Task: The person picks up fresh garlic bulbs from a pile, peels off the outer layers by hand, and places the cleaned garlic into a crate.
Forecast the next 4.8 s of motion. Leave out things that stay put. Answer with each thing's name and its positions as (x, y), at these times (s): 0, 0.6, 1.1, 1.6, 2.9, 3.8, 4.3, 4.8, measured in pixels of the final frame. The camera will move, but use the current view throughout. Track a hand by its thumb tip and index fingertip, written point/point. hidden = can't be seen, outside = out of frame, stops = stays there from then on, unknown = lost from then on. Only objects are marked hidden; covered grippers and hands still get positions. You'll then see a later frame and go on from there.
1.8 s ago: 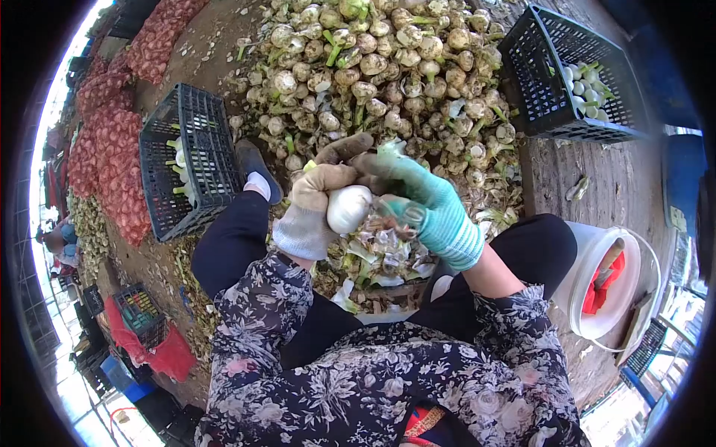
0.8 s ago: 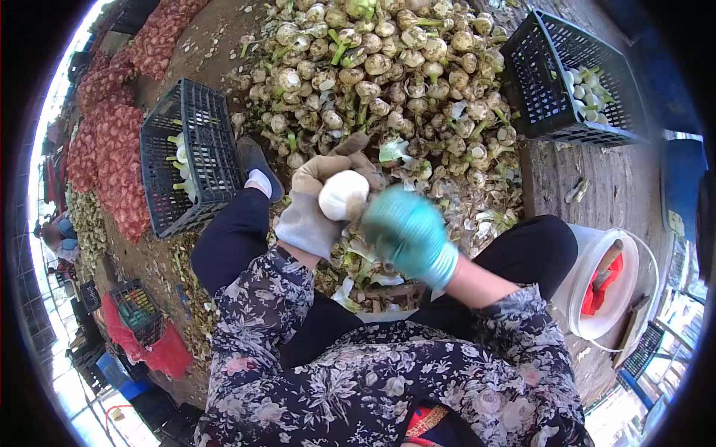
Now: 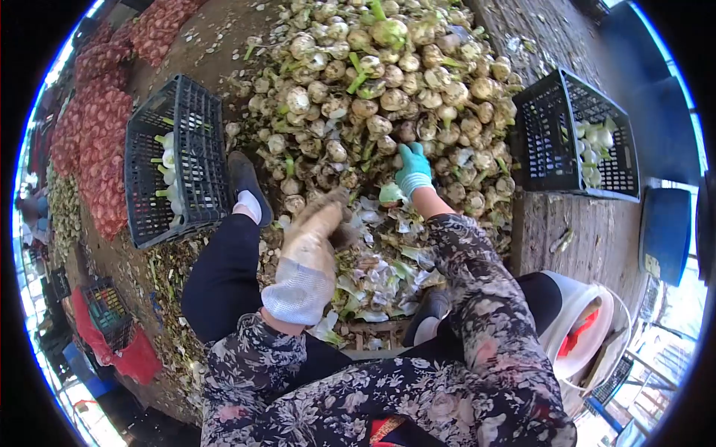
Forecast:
garlic bulb with pale green stalk: hidden (378, 215) (378, 216) (373, 213) (381, 245) (365, 235) (356, 239) (323, 231)
left hand: (330, 207)/(340, 194) (367, 219)/(386, 210) (407, 256)/(403, 209) (409, 255)/(393, 201) (388, 295)/(420, 236) (374, 276)/(382, 220) (360, 221)/(401, 214) (316, 207)/(333, 197)
right hand: (401, 165)/(398, 143) (417, 237)/(421, 219) (438, 219)/(426, 210) (422, 237)/(423, 214) (479, 219)/(456, 211) (405, 261)/(403, 244) (397, 265)/(393, 258) (406, 274)/(386, 253)

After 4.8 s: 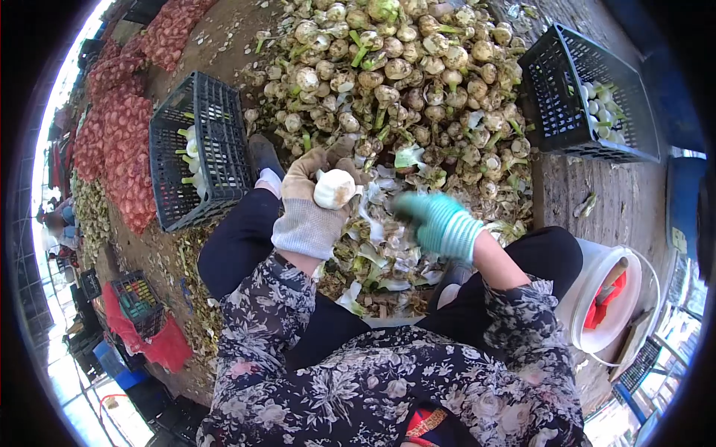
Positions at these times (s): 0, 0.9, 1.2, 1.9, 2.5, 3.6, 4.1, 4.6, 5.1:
garlic bulb with pale green stalk: (335, 189) (596, 91) hidden hidden hidden hidden hidden hidden hidden
garlic bulb with long green stalk: hidden hidden hidden (410, 177) (480, 171) (394, 154) (416, 188) (431, 166) (391, 175)
left hand: (319, 155)/(334, 146) (389, 151)/(396, 138) (376, 167)/(381, 157) (432, 218)/(402, 136) (493, 202)/(489, 136) (366, 139)/(400, 134) (391, 178)/(420, 168) (415, 163)/(425, 141) (397, 191)/(398, 128)
right hand: (413, 221)/(392, 202) (474, 130)/(476, 123) (454, 146)/(451, 140) (467, 163)/(451, 160) (509, 161)/(496, 156) (429, 215)/(431, 172) (448, 179)/(437, 156) (482, 146)/(461, 137) (423, 240)/(416, 181)

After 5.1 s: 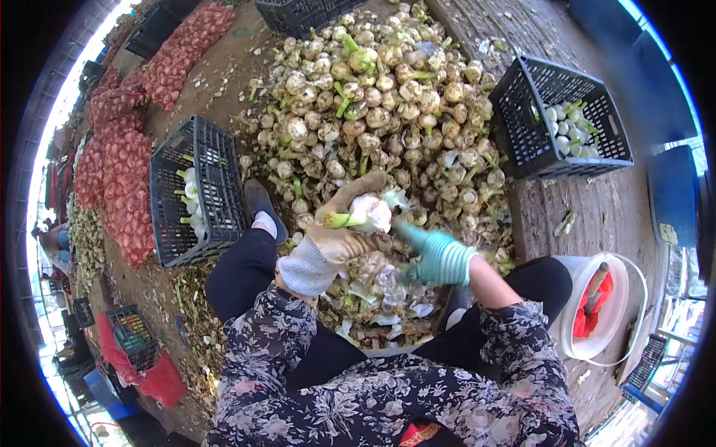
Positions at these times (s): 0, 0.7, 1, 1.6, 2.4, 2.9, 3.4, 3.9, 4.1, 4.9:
garlic bulb with long green stalk: (369, 213) (382, 227) (375, 217) (381, 220) (373, 250) (376, 236) (358, 218) (352, 237) (346, 238) (353, 243)
left hand: (373, 225)/(374, 174) (394, 249)/(384, 197) (392, 243)/(373, 187) (392, 244)/(382, 192) (372, 282)/(382, 206) (383, 268)/(380, 193) (333, 187)/(356, 173) (351, 212)/(366, 179) (340, 217)/(351, 202) (345, 216)/(360, 208)
right hand: (404, 270)/(395, 219) (416, 207)/(411, 203) (392, 225)/(397, 209) (408, 220)/(399, 197) (396, 237)/(383, 231) (398, 227)/(396, 222) (398, 232)/(393, 226) (394, 247)/(381, 228) (397, 242)/(380, 226) (393, 219)/(379, 222)

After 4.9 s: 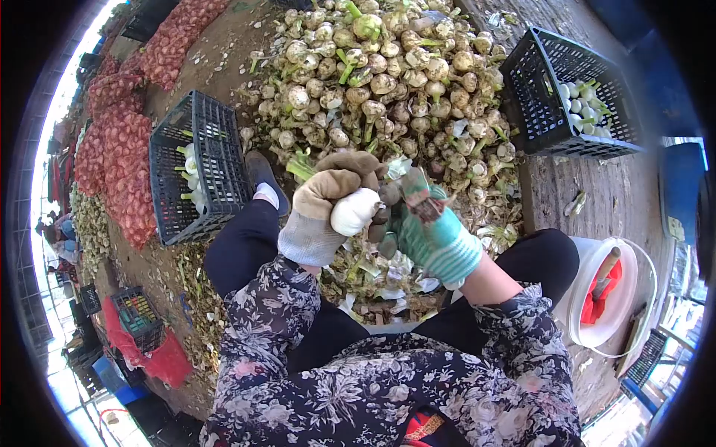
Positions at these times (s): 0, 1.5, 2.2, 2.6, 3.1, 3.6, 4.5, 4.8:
garlic bulb with long green stalk: (355, 211) (367, 228) (346, 209) (358, 217) (353, 213) (299, 207) (332, 170) (497, 93)
knife with wooden handle: (425, 22) (425, 22) (429, 20) (379, 183) (393, 191) (361, 93) (401, 36) (401, 36)
left hand: (345, 182)/(362, 173) (374, 197)/(379, 199) (346, 177)/(361, 180) (360, 191)/(361, 185) (353, 192)/(348, 189) (288, 162)/(314, 173) (280, 147)/(308, 142) (330, 146)/(361, 151)
right hand: (398, 184)/(382, 188) (434, 75)/(429, 75) (435, 44)/(421, 47) (408, 209)/(410, 194) (407, 216)/(416, 197) (366, 141)/(372, 127) (357, 142)/(343, 111) (503, 76)/(495, 75)

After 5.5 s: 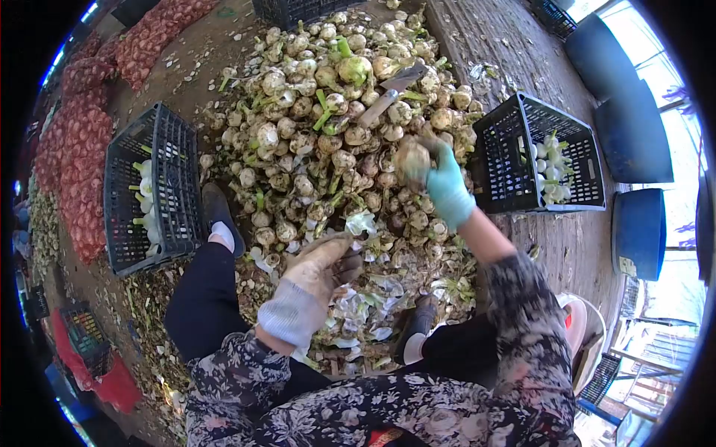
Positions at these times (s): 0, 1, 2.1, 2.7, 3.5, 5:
large garlic bulb with thick stalk: (412, 163) (368, 275) (358, 269) (354, 284) (342, 281) (338, 282)
left hand: (333, 240)/(350, 239) (392, 305)/(362, 236) (340, 236)/(353, 232) (365, 305)/(363, 246) (365, 306)/(351, 248) (333, 257)/(334, 242)
right hand: (405, 164)/(419, 141) (397, 269)/(397, 242) (388, 270)/(389, 250) (381, 305)/(380, 275) (386, 285)/(378, 266) (364, 287)/(371, 272)

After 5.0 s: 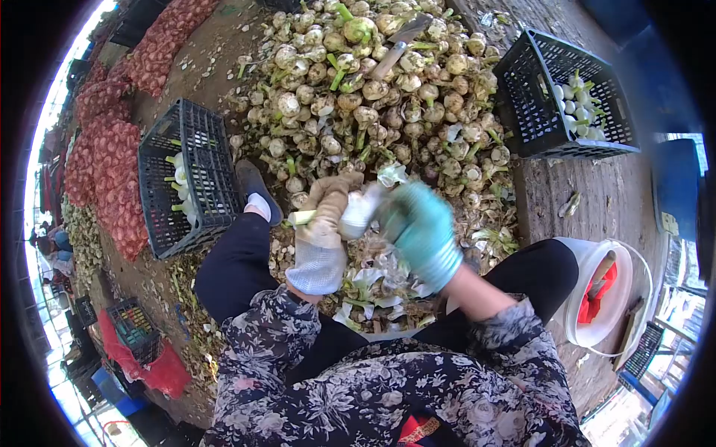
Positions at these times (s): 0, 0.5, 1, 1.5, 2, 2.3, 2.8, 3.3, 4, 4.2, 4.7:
large garlic bulb with thick stalk: (356, 215) (349, 217) (343, 225) (323, 227) (135, 186) hidden hidden hidden hidden hidden hidden
garlic bulb with dry stalk: hidden hidden hidden hidden hidden hidden hidden (379, 219) (368, 188) (363, 188) (355, 180)
left hand: (348, 189)/(350, 176) (332, 183)/(344, 176) (331, 192)/(342, 178) (313, 197)/(331, 182) (135, 208)/(171, 170) (261, 172)/(286, 167) (307, 193)/(324, 191) (343, 201)/(381, 211) (391, 221)/(347, 157) (389, 224)/(342, 157) (366, 187)/(338, 149)
right hand: (383, 218)/(388, 201) (407, 188)/(417, 172) (383, 213)/(385, 210) (366, 259)/(350, 233) (442, 195)/(448, 177) (451, 173)/(459, 157) (441, 164)/(451, 159) (383, 250)/(398, 207) (400, 175)/(395, 167) (394, 187)/(390, 171) (393, 187)/(385, 179)

